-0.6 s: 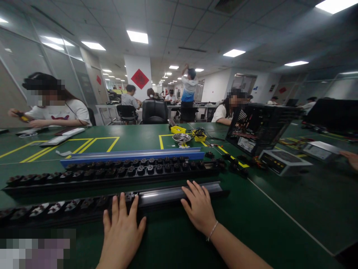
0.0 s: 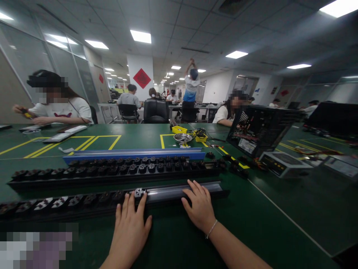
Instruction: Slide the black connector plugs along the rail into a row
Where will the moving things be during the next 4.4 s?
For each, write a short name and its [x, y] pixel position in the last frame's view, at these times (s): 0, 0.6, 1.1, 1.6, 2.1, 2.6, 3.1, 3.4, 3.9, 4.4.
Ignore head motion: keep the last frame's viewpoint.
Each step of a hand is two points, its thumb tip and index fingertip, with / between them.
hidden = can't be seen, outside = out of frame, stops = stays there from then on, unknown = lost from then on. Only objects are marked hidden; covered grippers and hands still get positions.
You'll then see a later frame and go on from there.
black connector plug: [139, 193] [144, 193] [149, 192] [152, 192] [154, 192] [157, 190] [159, 190] [161, 190] [163, 190] [168, 190]
left hand: [145, 215]/[144, 195] [146, 213]/[148, 196] [146, 212]/[145, 195] [147, 211]/[147, 195] [148, 213]/[151, 196] [149, 215]/[154, 195] [149, 217]/[157, 197] stops
right hand: [184, 197]/[183, 191] [183, 201]/[183, 192] [183, 201]/[183, 192] [181, 204]/[179, 192] [166, 200]/[166, 189] [155, 195]/[158, 186] [159, 193]/[160, 187] [161, 193]/[162, 186] [161, 193]/[163, 186] [167, 192]/[168, 185]

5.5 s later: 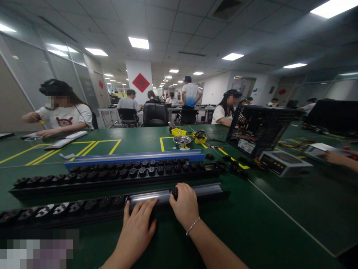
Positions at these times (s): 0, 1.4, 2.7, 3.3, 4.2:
black connector plug: [175, 191] [184, 190] [196, 187] [198, 187] [205, 186]
right hand: [174, 194]/[174, 190] [183, 192]/[183, 190] [196, 190]/[195, 189] [198, 190]/[197, 188] [204, 189]/[204, 186]

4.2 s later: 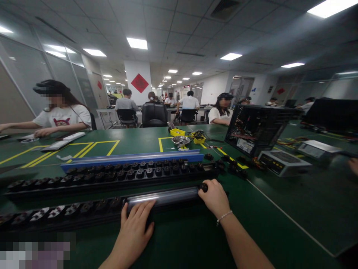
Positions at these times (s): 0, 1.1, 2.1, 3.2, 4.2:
black connector plug: [204, 187] [213, 186] [222, 183] [235, 180] [235, 171]
left hand: [147, 221]/[155, 202] [148, 220]/[155, 201] [147, 221]/[155, 202] [148, 220]/[155, 202] [138, 210]/[138, 197]
right hand: [203, 189]/[203, 186] [211, 187]/[213, 185] [219, 185]/[220, 183] [232, 180]/[234, 177] [233, 169]/[233, 166]

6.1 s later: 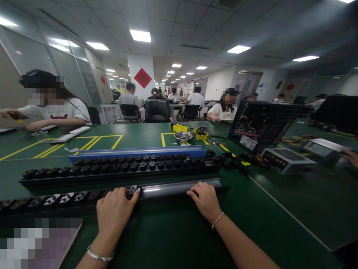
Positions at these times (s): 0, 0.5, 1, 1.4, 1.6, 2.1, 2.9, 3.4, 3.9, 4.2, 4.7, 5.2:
black connector plug: [134, 191] [138, 190] [138, 190] [138, 191] [139, 190] [140, 190] [148, 188] [154, 188] [154, 188] [157, 187] [162, 187] [167, 187]
left hand: [137, 192]/[127, 196] [141, 192]/[133, 193] [141, 193]/[133, 192] [141, 193]/[133, 193] [141, 193]/[133, 193] [141, 193]/[135, 193] [147, 195]/[145, 191] [147, 196]/[150, 191] [148, 198]/[150, 187] stops
right hand: [188, 190]/[191, 195] [193, 190]/[196, 196] [192, 191]/[196, 196] [192, 191]/[196, 196] [193, 191]/[196, 196] [193, 190]/[196, 195] [168, 201]/[166, 186] [151, 193]/[154, 183] [153, 192]/[155, 185] [155, 191]/[158, 184] [162, 190]/[163, 184] [168, 190]/[169, 185]

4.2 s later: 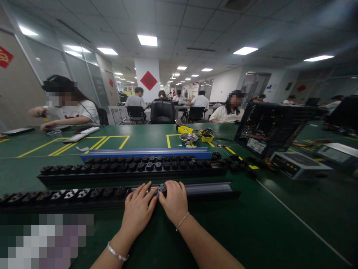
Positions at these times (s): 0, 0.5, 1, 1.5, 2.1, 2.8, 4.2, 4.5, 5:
black connector plug: [163, 188] [167, 188] [173, 188] [176, 188] [178, 188] [180, 188] [190, 186] stops
right hand: [161, 192]/[164, 185] [168, 191]/[168, 185] [174, 190]/[174, 185] [176, 189]/[179, 185] [177, 189]/[179, 188] [180, 189]/[181, 188] [190, 187]/[192, 187] stops

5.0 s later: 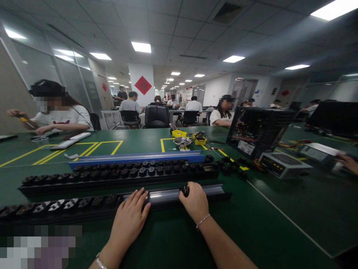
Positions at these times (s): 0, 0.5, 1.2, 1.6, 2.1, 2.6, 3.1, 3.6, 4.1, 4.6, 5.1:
black connector plug: [186, 191] [190, 190] [192, 189] [193, 189] [195, 188] [198, 187] [198, 187] [199, 187] [200, 187] [202, 187] [203, 188]
right hand: [184, 191]/[186, 192] [189, 190]/[190, 190] [191, 190]/[192, 189] [192, 190]/[193, 189] [194, 189]/[195, 188] [198, 189]/[200, 190] [198, 189]/[200, 189] [199, 189]/[200, 189] [200, 189]/[202, 189] stops

